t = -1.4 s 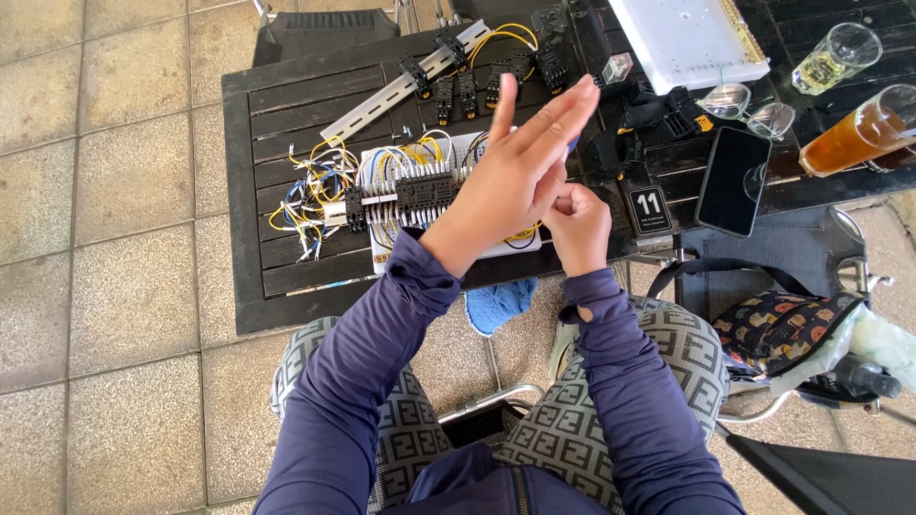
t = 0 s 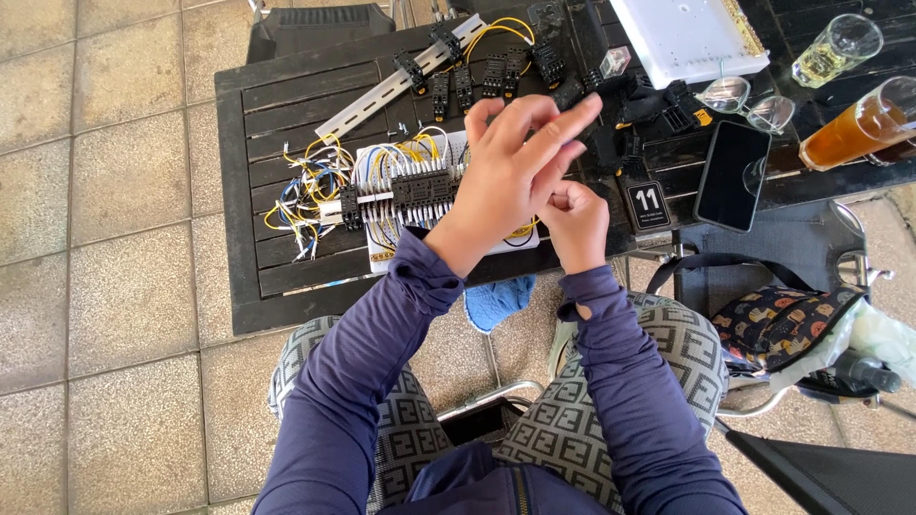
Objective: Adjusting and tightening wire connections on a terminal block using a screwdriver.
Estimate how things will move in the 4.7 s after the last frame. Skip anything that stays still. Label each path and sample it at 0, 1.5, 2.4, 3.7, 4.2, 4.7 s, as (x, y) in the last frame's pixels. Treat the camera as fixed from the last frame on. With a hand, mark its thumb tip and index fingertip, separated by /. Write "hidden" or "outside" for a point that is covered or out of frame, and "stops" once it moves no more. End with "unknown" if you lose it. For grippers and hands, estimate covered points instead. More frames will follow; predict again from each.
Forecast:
orange and blue screwdriver: hidden hidden hidden (296, 179) (289, 205) (320, 224)
left hand: (573, 138)/(590, 104) (253, 122)/(252, 74) (311, 186)/(308, 190) (314, 167)/(314, 169) (316, 206)/(300, 218) (352, 226)/(358, 213)
right hand: (538, 204)/(537, 195) (503, 228)/(514, 189) (565, 181)/(568, 163) (492, 219)/(486, 208) (504, 208)/(497, 204) (504, 207)/(490, 199)

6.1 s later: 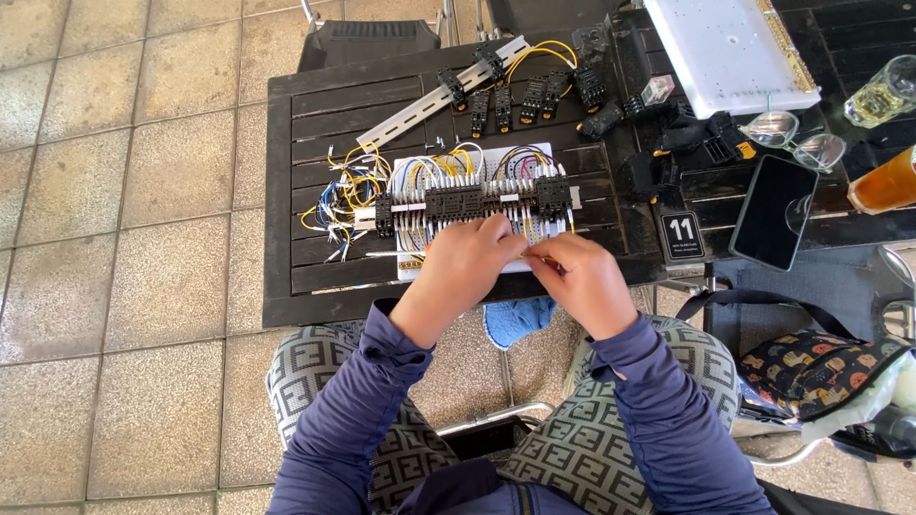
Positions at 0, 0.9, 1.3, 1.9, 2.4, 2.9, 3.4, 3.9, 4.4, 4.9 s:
orange and blue screwdriver: hidden (430, 228) (426, 213) (419, 212) (419, 211) (413, 210) (413, 210) (408, 196) (508, 158) hidden
yellow jumper wire: (532, 255) (544, 225) stops
left hand: (506, 235)/(506, 253) (453, 203)/(466, 195) (435, 218)/(454, 167) (424, 220)/(445, 167) (423, 218)/(446, 167) (416, 215)/(440, 165) (416, 216)/(440, 166) (416, 199)/(421, 156) (535, 154)/(532, 116) (552, 158)/(568, 118)
right hand: (531, 257)/(528, 252) (552, 233)/(552, 249) (549, 231)/(550, 246) (547, 230)/(548, 245) (547, 229)/(548, 242) (549, 230)/(548, 243) (549, 230)/(548, 244) (549, 226)/(548, 241) stops

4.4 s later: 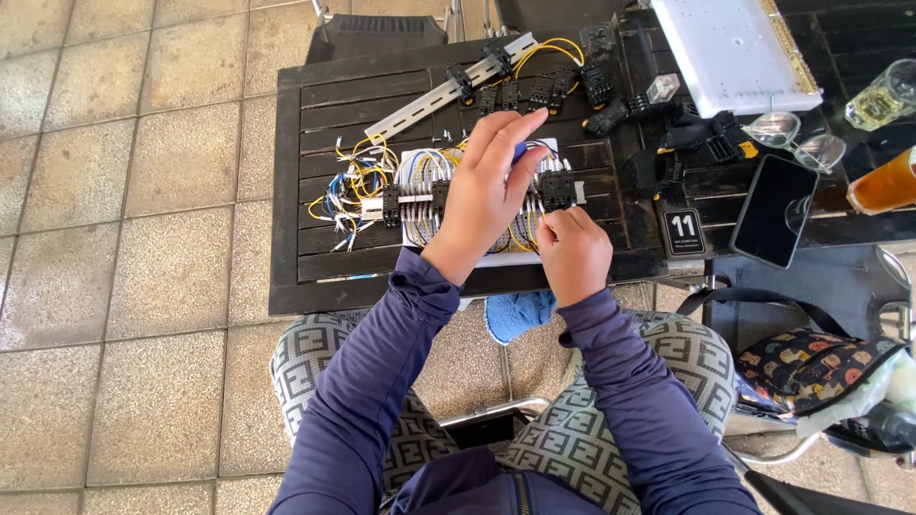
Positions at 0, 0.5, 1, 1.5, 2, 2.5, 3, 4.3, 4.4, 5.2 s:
yellow jumper wire: (544, 216) (543, 219) (548, 222) (550, 223) (549, 225) (560, 229) (565, 239) (558, 236) stops
left hand: (545, 147)/(543, 108) (561, 151)/(579, 111) (558, 145)/(583, 96) (589, 149)/(580, 124) (540, 141)/(583, 117) (541, 134)/(561, 138) (562, 132)/(576, 129) (562, 150)/(570, 148) stops
right hand: (551, 220)/(552, 231) (549, 222)/(550, 232) (549, 221)/(553, 238) (550, 222)/(553, 237) (545, 219)/(556, 240) (545, 220)/(557, 212) (561, 238)/(583, 230) (559, 219)/(556, 224) (561, 219)/(558, 227) (566, 217)/(563, 224)

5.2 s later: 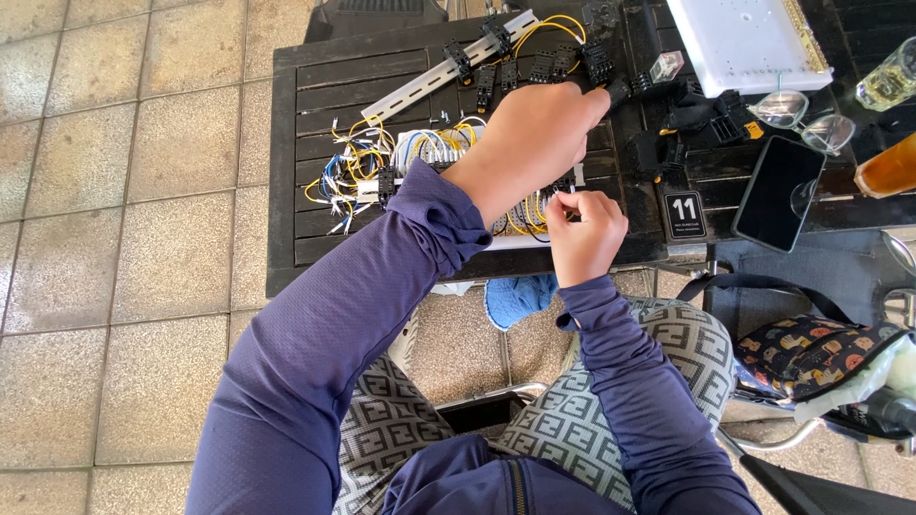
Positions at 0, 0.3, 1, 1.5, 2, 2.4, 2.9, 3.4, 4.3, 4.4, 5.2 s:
orange and blue screwdriver: hidden hidden hidden hidden hidden hidden hidden hidden (227, 164) (193, 166) (227, 154)
left hand: (563, 128)/(573, 124) (562, 127)/(574, 124) (562, 129)/(577, 127) (569, 127)/(581, 124) (560, 127)/(585, 123) (561, 114)/(585, 97) (560, 122)/(605, 99) (583, 124)/(635, 109) (204, 187)/(229, 169) (180, 187)/(201, 171) (212, 177)/(234, 158)
right hand: (564, 199)/(561, 206) (563, 202)/(559, 206) (562, 201)/(557, 205) (563, 201)/(562, 190) (559, 199)/(570, 187) (561, 203)/(573, 185) (559, 198)/(570, 184) (558, 199)/(570, 186) (547, 194)/(546, 175) (451, 214)/(450, 209) (343, 206)/(344, 192)

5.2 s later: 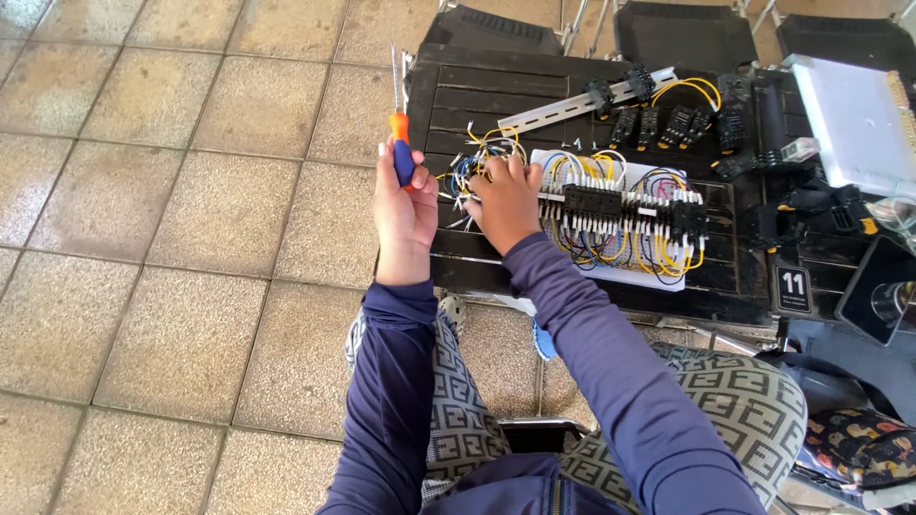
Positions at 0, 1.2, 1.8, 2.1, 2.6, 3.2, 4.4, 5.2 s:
orange and blue screwdriver: (399, 130) (589, 220) (650, 289) (636, 250) (624, 248) (624, 250) (702, 205) (796, 175)
black jumper wire: hidden (643, 267) (678, 298) (738, 250) (708, 263) (684, 261) (679, 277) (672, 277)
left hand: (381, 148)/(401, 135) (617, 253)/(611, 238) (668, 300)/(666, 291) (657, 271)/(659, 253) (645, 270)/(645, 252) (642, 271)/(646, 253) (674, 219)/(688, 194) (804, 195)/(823, 158)
right hand: (468, 204)/(477, 192) (663, 265)/(662, 265) (679, 273)/(683, 250) (740, 252)/(747, 234) (711, 252)/(717, 243) (695, 248)/(698, 246) (701, 253)/(720, 237) (693, 251)/(715, 235)

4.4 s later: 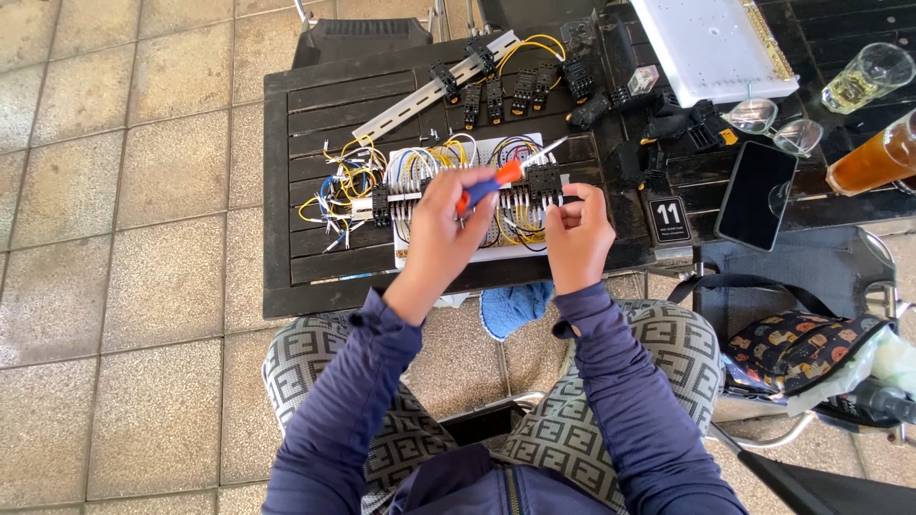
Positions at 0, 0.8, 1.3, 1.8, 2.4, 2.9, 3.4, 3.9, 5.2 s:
orange and blue screwdriver: (507, 175) (558, 127) hidden hidden hidden hidden hidden hidden hidden
left hand: (487, 195)/(489, 168) (573, 144)/(573, 105) (583, 152)/(604, 135) (597, 145)/(597, 128) (565, 140)/(630, 111) (571, 144)/(618, 137) (586, 143)/(617, 136) (570, 143)/(605, 135) (563, 133)/(565, 119)
right hand: (558, 212)/(567, 192) (554, 210)/(565, 191) (555, 211)/(567, 193) (554, 210)/(572, 192) (554, 209)/(563, 191) (531, 238)/(527, 221) (542, 223)/(543, 224) (543, 225)/(544, 230) (538, 217)/(538, 225)

